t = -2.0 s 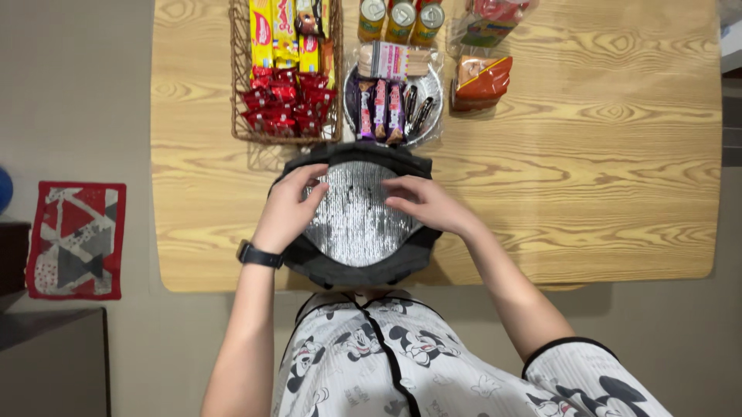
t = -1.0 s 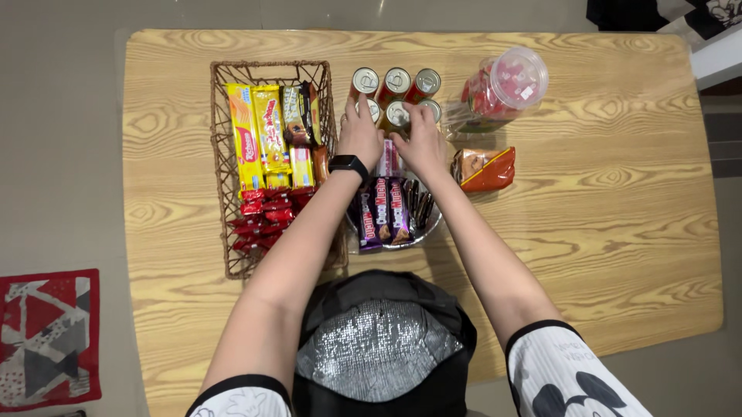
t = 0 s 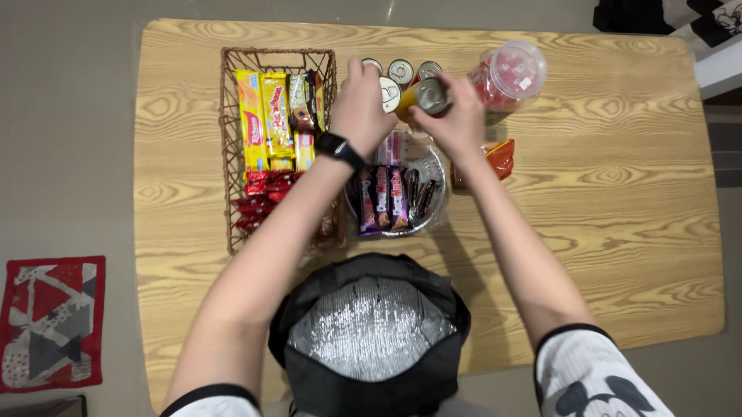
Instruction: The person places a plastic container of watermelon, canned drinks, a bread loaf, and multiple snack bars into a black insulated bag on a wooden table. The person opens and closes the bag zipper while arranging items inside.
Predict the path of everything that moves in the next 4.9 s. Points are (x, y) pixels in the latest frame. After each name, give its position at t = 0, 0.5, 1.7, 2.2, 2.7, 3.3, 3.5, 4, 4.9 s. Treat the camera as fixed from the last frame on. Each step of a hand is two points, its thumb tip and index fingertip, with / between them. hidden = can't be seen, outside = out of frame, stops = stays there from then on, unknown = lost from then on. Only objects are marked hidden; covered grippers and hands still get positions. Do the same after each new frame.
black insulated bag: (370, 334) (370, 334) (370, 334) (370, 334) (365, 326) (370, 329) (372, 338) (382, 346) (382, 346)
yellow drink can: (385, 95) (338, 282) hidden (321, 297) (325, 310) stops
yellow drink can: (422, 98) (438, 256) (353, 313) (335, 317) (318, 319) (320, 326) (321, 336) (330, 341) (330, 341)
yellow drink can: (423, 113) (423, 113) (423, 113) (423, 113) (423, 113) (423, 113) (423, 113) (423, 113) (433, 125)
left hand: (386, 115)/(374, 80) (349, 300)/(329, 251) (314, 286)/(318, 280) (311, 309)/(311, 305) (300, 333)/(296, 311) (311, 332)/(306, 314) (324, 322)/(322, 300) (383, 207)/(378, 195) (395, 160)/(390, 152)
right hand: (415, 111)/(437, 74) (435, 274)/(447, 230) (357, 334)/(352, 296) (342, 337)/(327, 301) (326, 335)/(314, 304) (325, 344)/(317, 314) (327, 355)/(326, 325) (411, 199)/(416, 191) (423, 134)/(447, 103)

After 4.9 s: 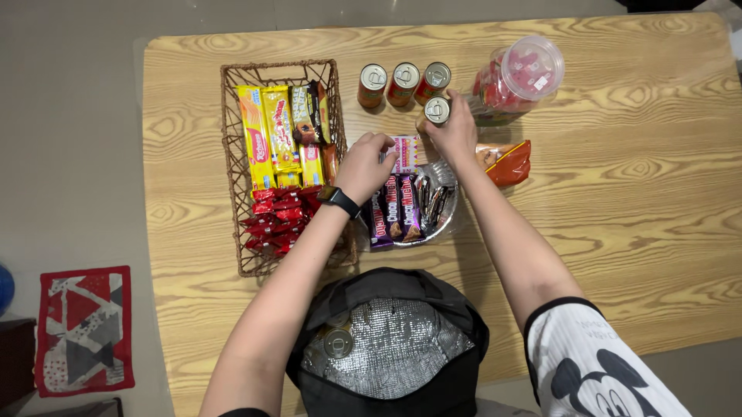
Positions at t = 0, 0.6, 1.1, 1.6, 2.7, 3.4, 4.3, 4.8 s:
yellow drink can: (435, 114) (418, 182) (400, 307) (378, 363) (354, 371) hidden (347, 369) (347, 369)
left hand: (395, 155)/(389, 145) (406, 210)/(401, 158) (395, 329)/(389, 281) (320, 367)/(330, 350) outside outside/(345, 393) (400, 151)/(396, 118) (386, 92)/(383, 47)
right hand: (425, 123)/(450, 88) (404, 208)/(426, 161) (402, 346)/(407, 294) (386, 388)/(375, 345) (354, 379)/(333, 357) (360, 377)/(344, 358) (410, 167)/(414, 145) (410, 99)/(415, 68)

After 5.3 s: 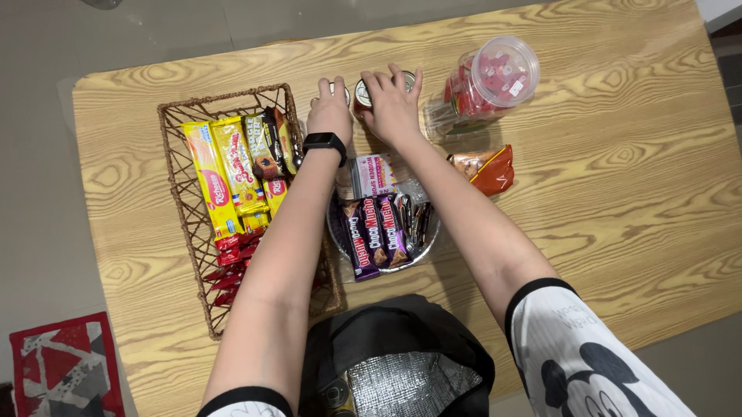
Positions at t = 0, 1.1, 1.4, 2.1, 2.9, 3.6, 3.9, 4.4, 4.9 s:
red-orange drink can: (337, 96) (369, 285) (388, 371) (399, 301) (396, 290) hidden hidden hidden (421, 352)
red-orange drink can: (365, 96) (436, 251) (459, 339) (417, 379) hidden hidden hidden (423, 358) (423, 358)
left hand: (342, 113)/(338, 79) (374, 364)/(369, 315) outside/(402, 382) (400, 324)/(403, 303) (395, 344)/(384, 306) (403, 339)/(384, 286) (404, 336)/(392, 318) (414, 375)/(409, 354) (386, 239)/(383, 224)
right hand: (367, 116)/(364, 71) (443, 305)/(464, 264) (466, 397)/(484, 355) outside/(417, 382) (431, 349)/(418, 327) (426, 351)/(411, 331) (425, 367)/(410, 330) (431, 367)/(437, 358) (401, 210)/(404, 193)

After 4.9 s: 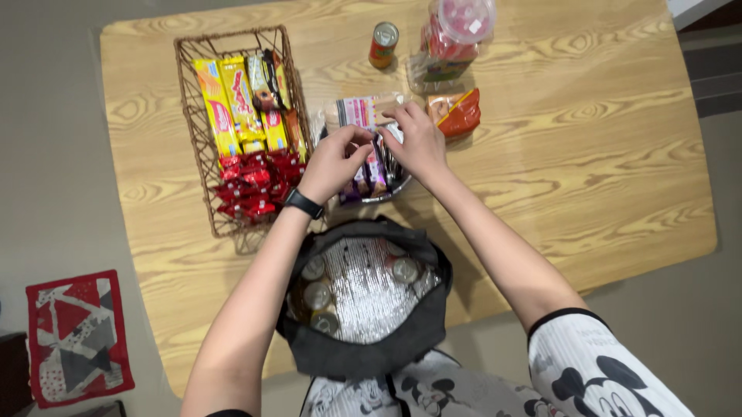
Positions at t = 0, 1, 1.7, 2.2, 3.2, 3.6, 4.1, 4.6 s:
red-orange drink can: (383, 45) (386, 58) (398, 237) (362, 309) (386, 317) (393, 318) (396, 301) (396, 301)
left hand: (369, 149)/(367, 139) (356, 131)/(355, 120) (340, 261)/(348, 255) (340, 294)/(348, 272) (360, 284)/(358, 265) (379, 248)/(382, 245) (383, 237)/(389, 241) (372, 250)/(371, 252)
right hand: (382, 131)/(386, 117) (386, 64)/(386, 33) (413, 262)/(393, 222) (393, 350)/(361, 327) (382, 310)/(377, 301) (389, 333)/(384, 312) (439, 245)/(431, 237) (436, 247)/(415, 249)

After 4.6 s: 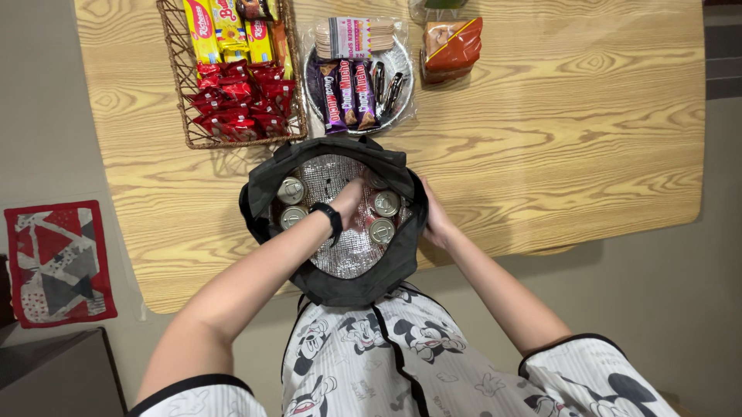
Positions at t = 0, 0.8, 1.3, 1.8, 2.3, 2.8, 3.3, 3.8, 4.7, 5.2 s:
bread loaf in orange wrapper: (451, 49) (451, 49) (451, 49) (451, 49) (451, 49) (451, 49) (445, 53) (443, 57) (420, 153) (328, 232)
left hand: (360, 180)/(359, 185) (375, 216)/(383, 224) (388, 225)/(380, 229) (364, 179)/(361, 174) (374, 177)/(378, 181) (383, 182)/(378, 176) (357, 89)/(368, 84) (348, 85)/(356, 78) (345, 105)/(371, 86) (285, 225)/(316, 215)
right hand: (426, 178)/(404, 182) (425, 178)/(395, 181) (426, 182)/(397, 188) (431, 164)/(400, 169) (419, 165)/(393, 169) (426, 140)/(436, 119) (453, 85)/(454, 17) (453, 84)/(450, 24) (459, 192)/(434, 100) (348, 266)/(329, 198)

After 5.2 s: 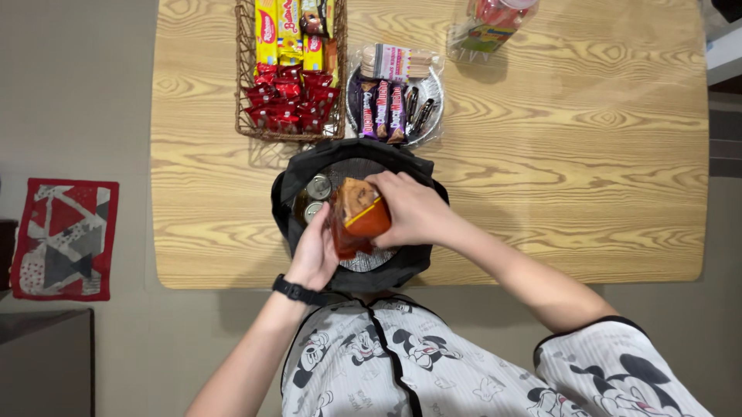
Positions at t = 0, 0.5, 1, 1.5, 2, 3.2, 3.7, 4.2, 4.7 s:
bread loaf in orange wrapper: (362, 214) (351, 197) (350, 193) (348, 192) (359, 191) (357, 181) stops
left hand: (323, 204)/(349, 202) (326, 206)/(342, 203) (333, 200)/(341, 208) (351, 208)/(344, 187) (353, 191)/(352, 167) (329, 187)/(320, 172) (287, 199)/(279, 188) (276, 204)/(276, 180) (261, 163)/(258, 146)
right hand: (379, 243)/(370, 181) (365, 223)/(364, 171) (365, 211)/(356, 168) (358, 210)/(354, 163) (374, 202)/(363, 170) (399, 183)/(399, 177) (405, 198)/(425, 173) (424, 190)/(444, 154) (369, 122)/(373, 73)

